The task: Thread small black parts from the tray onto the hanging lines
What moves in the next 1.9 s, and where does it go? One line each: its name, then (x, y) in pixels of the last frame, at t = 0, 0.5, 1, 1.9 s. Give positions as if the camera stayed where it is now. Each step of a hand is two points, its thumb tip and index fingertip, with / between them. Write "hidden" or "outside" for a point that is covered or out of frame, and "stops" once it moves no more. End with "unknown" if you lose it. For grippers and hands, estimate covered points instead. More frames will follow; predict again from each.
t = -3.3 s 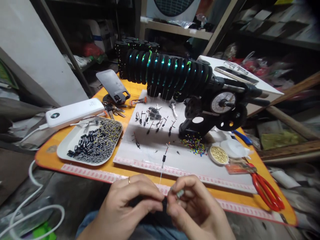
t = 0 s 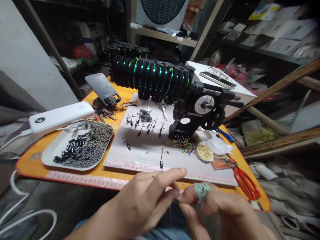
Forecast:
thin line with black sleeve and beads: (161, 164) (148, 164) (147, 162) (153, 164)
left hand: (171, 194)/(185, 173) (163, 198)/(174, 200) (157, 185)/(161, 195) (161, 185)/(166, 193)

